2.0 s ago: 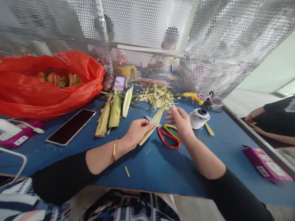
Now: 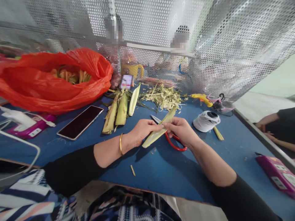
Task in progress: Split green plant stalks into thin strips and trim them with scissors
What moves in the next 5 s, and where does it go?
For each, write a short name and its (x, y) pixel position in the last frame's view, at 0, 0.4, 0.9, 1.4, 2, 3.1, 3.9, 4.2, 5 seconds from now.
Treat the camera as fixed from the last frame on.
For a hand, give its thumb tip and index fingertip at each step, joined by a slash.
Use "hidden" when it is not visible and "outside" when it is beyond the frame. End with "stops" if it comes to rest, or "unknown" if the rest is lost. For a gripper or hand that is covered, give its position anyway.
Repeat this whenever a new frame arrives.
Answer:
pale green husk leaf: (160, 128) (153, 125) (164, 130) (163, 143) (154, 147) (163, 147) (159, 151) stops
left hand: (166, 128)/(158, 131) (161, 120)/(154, 126) (164, 118)/(163, 117) (166, 126)/(160, 126) (164, 125)/(161, 124) (163, 124)/(159, 122) (164, 123)/(159, 127) (163, 123)/(160, 127) (160, 121)/(159, 126)
right hand: (160, 124)/(163, 127) (156, 131)/(154, 127) (160, 124)/(165, 126) (162, 123)/(168, 124) (161, 127)/(165, 126) (162, 123)/(165, 123) (159, 123)/(163, 124) (161, 122)/(164, 124) (162, 120)/(164, 125)

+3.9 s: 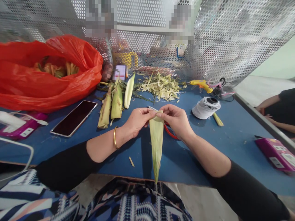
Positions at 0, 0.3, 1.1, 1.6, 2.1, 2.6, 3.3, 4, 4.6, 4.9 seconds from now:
pale green husk leaf: (157, 141) (158, 141) (158, 140) (158, 139) (156, 141) (155, 138) (151, 136) stops
left hand: (161, 113)/(157, 117) (160, 113)/(157, 117) (157, 111)/(156, 116) (160, 110)/(157, 117) (158, 114)/(158, 118) (158, 111)/(157, 116) (155, 109)/(153, 116) (153, 108)/(151, 116) (151, 107)/(149, 114) (147, 106)/(145, 113)
right hand: (156, 113)/(160, 114) (157, 112)/(161, 114) (159, 110)/(161, 115) (159, 109)/(161, 115) (157, 113)/(161, 116) (155, 113)/(159, 113) (153, 115)/(158, 116) (151, 117)/(158, 120) (150, 119)/(156, 123) (157, 120)/(161, 123)

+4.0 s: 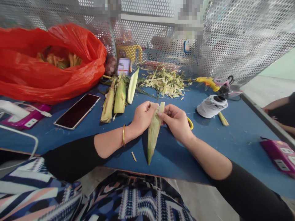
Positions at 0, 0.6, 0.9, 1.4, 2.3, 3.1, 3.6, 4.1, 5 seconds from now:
pale green husk leaf: (154, 131) (153, 130) (155, 130) (175, 136) (154, 128) (158, 130) (157, 133) (158, 134) (157, 129)
left hand: (157, 105)/(155, 112) (155, 103)/(153, 110) (151, 102)/(149, 109) (145, 100)/(146, 104) (162, 105)/(160, 109) (163, 109)/(157, 109) (162, 111)/(161, 114) (162, 113)/(161, 115) (161, 109)/(159, 113)
right hand: (156, 113)/(162, 116) (154, 116)/(161, 119) (162, 116)/(166, 119) (221, 133)/(221, 134) (152, 111)/(160, 112) (157, 112)/(163, 114) (160, 109)/(163, 112) (160, 111)/(164, 115) (160, 110)/(165, 115)

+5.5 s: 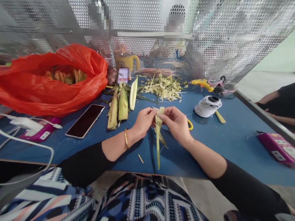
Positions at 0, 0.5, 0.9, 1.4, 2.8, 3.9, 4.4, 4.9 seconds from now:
pale green husk leaf: (159, 131) (157, 130) (160, 126) (163, 134) (161, 126) (162, 120) (160, 120) (155, 121)
thick green stalk: (123, 104) (123, 104) (123, 104) (123, 104) (123, 104) (123, 104) (122, 103) (118, 94)
left hand: (158, 111)/(158, 115) (155, 110)/(155, 115) (159, 112)/(159, 117) (153, 110)/(154, 115) (161, 112)/(159, 114) (124, 97)/(119, 100) (123, 108)/(118, 107) (117, 99)/(116, 100)
right hand: (158, 116)/(162, 116) (155, 119)/(159, 119) (158, 117)/(162, 120) (169, 134)/(161, 137) (156, 119)/(161, 121) (159, 118)/(160, 120) (165, 116)/(165, 115) (159, 124)/(157, 121)

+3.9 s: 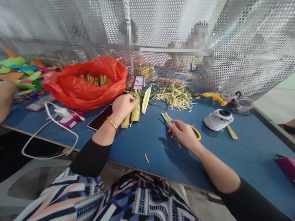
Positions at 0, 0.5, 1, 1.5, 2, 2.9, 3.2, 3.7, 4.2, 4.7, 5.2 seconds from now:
pale green husk leaf: (171, 126) (168, 126) (163, 127) (159, 134) stops
thick green stalk: (136, 109) (135, 106) (134, 98) (151, 99) (152, 101) (158, 100) (155, 104) (152, 103) (148, 104) (143, 105) (143, 105)
long pointed yellow-green husk leaf: hidden hidden hidden hidden hidden hidden (135, 95) (138, 71) (150, 71) (183, 95) (178, 103)
left hand: (139, 101)/(134, 103) (136, 110)/(132, 109) (133, 102)/(132, 103) (152, 101)/(151, 101) (155, 104)/(152, 104) (140, 101)/(141, 100) (133, 101)/(131, 102) (135, 87)/(135, 89) (147, 91)/(146, 95) (177, 120)/(167, 116) (176, 120)/(170, 123)
right hand: (167, 124)/(168, 126) (174, 123)/(173, 122) (166, 130)/(165, 126) (151, 107)/(151, 110) (153, 110)/(154, 110) (155, 106)/(158, 108) (153, 108)/(155, 110) (152, 106)/(153, 108) (149, 104)/(151, 106) (169, 109)/(173, 113) (172, 112)/(174, 117)

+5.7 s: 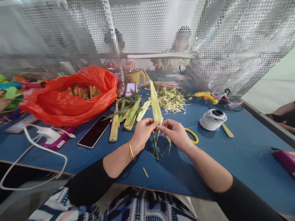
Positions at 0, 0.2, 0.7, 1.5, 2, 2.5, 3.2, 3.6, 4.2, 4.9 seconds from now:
long pointed yellow-green husk leaf: (155, 104) (154, 104) (149, 105) (146, 109) (146, 109) (146, 109) hidden hidden hidden hidden
thin green strip: hidden hidden hidden hidden hidden (160, 86) (163, 104) (155, 108) (156, 103) (156, 104)
scissors with red and yellow handles: (188, 136) (188, 136) (188, 136) (188, 136) (188, 136) (188, 136) (188, 136) (188, 136) (178, 134) (184, 121)
left hand: (162, 123)/(159, 126) (161, 121)/(158, 124) (157, 118)/(155, 123) (156, 94)/(159, 95) (161, 92)/(161, 92) (164, 80)/(161, 77) (164, 102)/(167, 104) (162, 106)/(162, 107) (159, 107)/(158, 113) (154, 110)/(157, 114)
right hand: (156, 125)/(162, 129) (157, 127)/(162, 134) (156, 130)/(161, 137) (153, 133)/(154, 135) (153, 135)/(155, 136) (166, 121)/(165, 123) (165, 120)/(166, 127) (175, 122)/(175, 126) (185, 141)/(182, 133) (177, 123)/(177, 117)

